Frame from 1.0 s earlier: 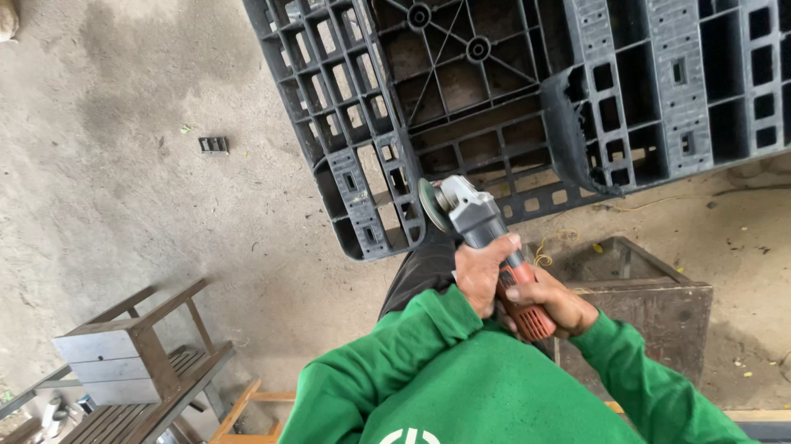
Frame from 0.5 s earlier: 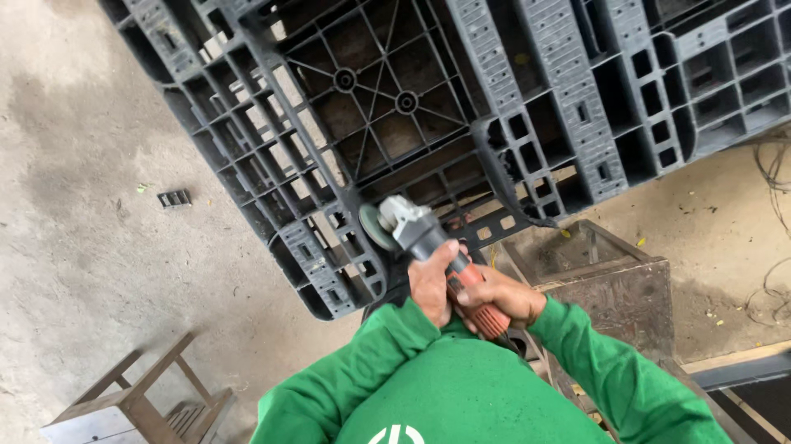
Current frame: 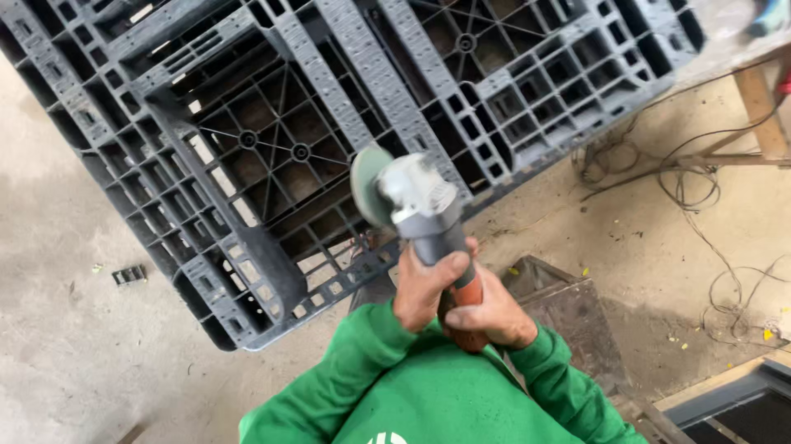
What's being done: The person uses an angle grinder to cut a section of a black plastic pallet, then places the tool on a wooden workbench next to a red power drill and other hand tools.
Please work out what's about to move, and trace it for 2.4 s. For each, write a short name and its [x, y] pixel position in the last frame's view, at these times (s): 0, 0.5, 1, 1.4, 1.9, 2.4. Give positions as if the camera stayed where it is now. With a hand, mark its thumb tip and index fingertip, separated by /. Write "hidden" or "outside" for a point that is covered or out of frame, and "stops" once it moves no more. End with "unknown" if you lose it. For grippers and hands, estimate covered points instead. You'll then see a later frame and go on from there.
grey and orange angle grinder: [434, 231] [708, 110] [756, 30] [773, 14] outside [773, 104]
left hand: [461, 261]/[458, 239] [649, 241]/[674, 176] [678, 146]/[712, 78] [756, 39]/[721, 44] outside outside/[767, 108]
right hand: [452, 317]/[435, 269] [678, 179]/[644, 157] [725, 82]/[683, 81] [738, 54]/[722, 48] [750, 74]/[757, 54] [738, 122]/[734, 127]

